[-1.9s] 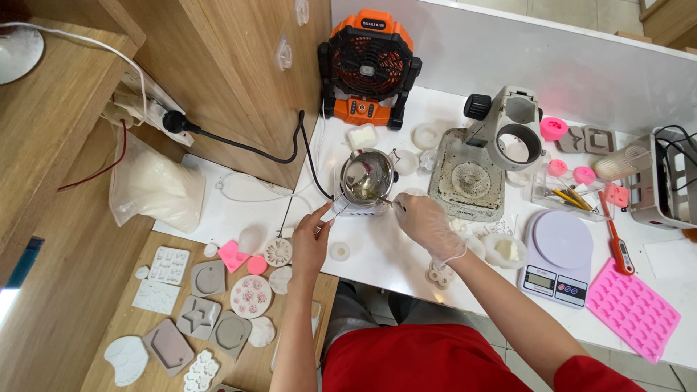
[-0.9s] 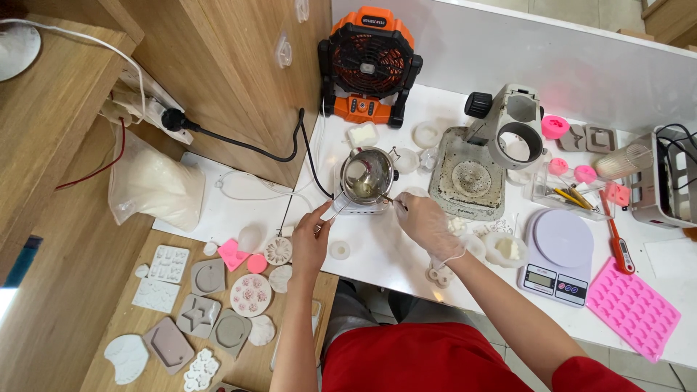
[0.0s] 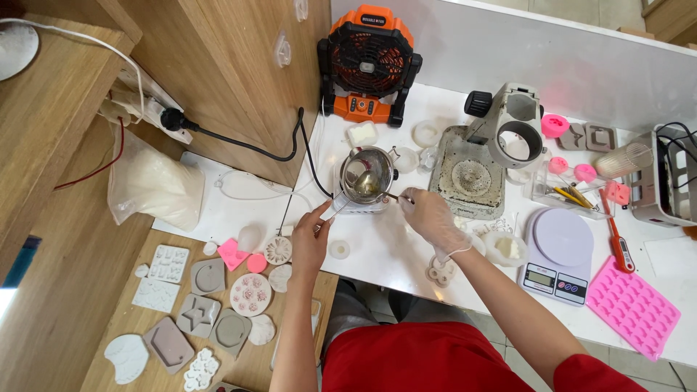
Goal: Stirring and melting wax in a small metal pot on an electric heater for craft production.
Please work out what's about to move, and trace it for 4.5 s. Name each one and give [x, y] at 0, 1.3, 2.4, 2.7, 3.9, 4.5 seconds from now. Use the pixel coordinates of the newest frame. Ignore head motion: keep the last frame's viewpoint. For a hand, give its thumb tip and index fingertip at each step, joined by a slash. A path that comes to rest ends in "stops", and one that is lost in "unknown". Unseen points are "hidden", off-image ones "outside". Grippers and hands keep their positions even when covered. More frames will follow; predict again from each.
thin metal stirring spoon: [388, 194] [389, 195] [393, 169] [390, 167] [395, 170] [397, 189]
left hand: [330, 221]/[331, 201] [332, 218]/[331, 199] [332, 214]/[333, 194] [329, 215]/[329, 193] [333, 214]/[336, 193] [335, 209]/[340, 188]
right hand: [400, 204]/[402, 199] [406, 209]/[402, 198] [412, 176]/[413, 176] [409, 174]/[409, 170] [415, 181]/[412, 178] [411, 201]/[410, 196]

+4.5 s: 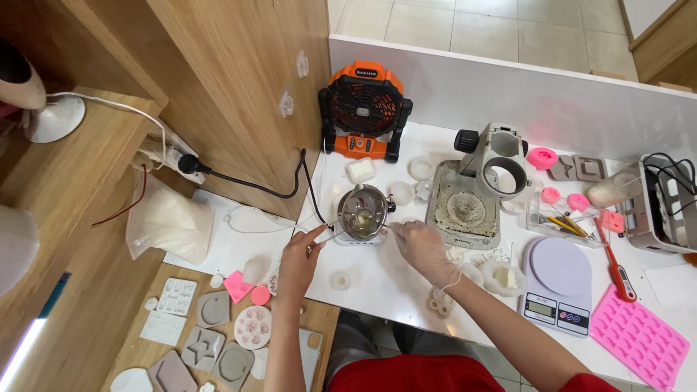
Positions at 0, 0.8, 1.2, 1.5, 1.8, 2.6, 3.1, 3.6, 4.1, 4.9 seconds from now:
left hand: [322, 246]/[326, 225] [317, 251]/[322, 230] [320, 247]/[314, 231] [300, 229]/[300, 227] [297, 225]/[301, 221] [302, 218]/[306, 213] stops

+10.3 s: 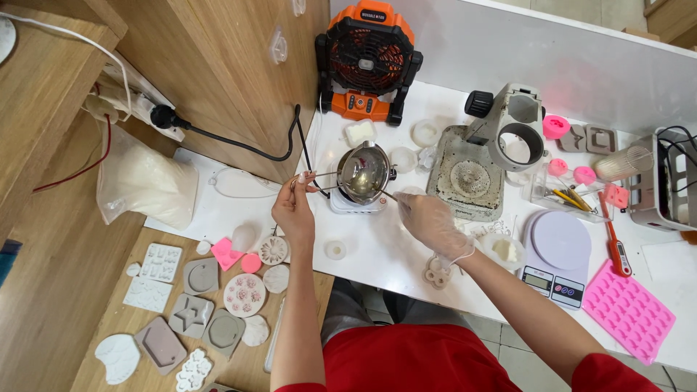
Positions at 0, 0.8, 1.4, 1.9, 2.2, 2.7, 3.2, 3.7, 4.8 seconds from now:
thin metal stirring spoon: [384, 193] [381, 200] [386, 192] [387, 192] [388, 189] [392, 181] [393, 181] [390, 187] [392, 192]
right hand: [405, 210]/[397, 196] [396, 213]/[389, 204] [402, 207]/[396, 197] [400, 206]/[397, 199] [407, 195]/[404, 194] [421, 199]/[417, 186] [421, 185]/[409, 179] [416, 186]/[408, 186] [405, 200]/[402, 195]

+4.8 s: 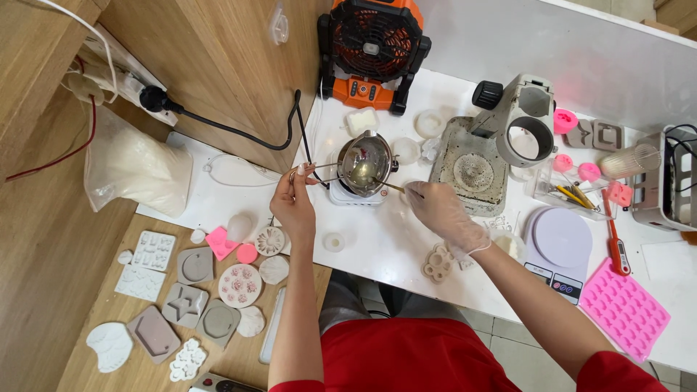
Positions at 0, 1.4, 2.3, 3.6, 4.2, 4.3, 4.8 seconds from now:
right hand: [407, 195]/[404, 189] [398, 207]/[393, 199] [400, 206]/[397, 201] [399, 208]/[395, 201] [402, 205]/[398, 198] stops

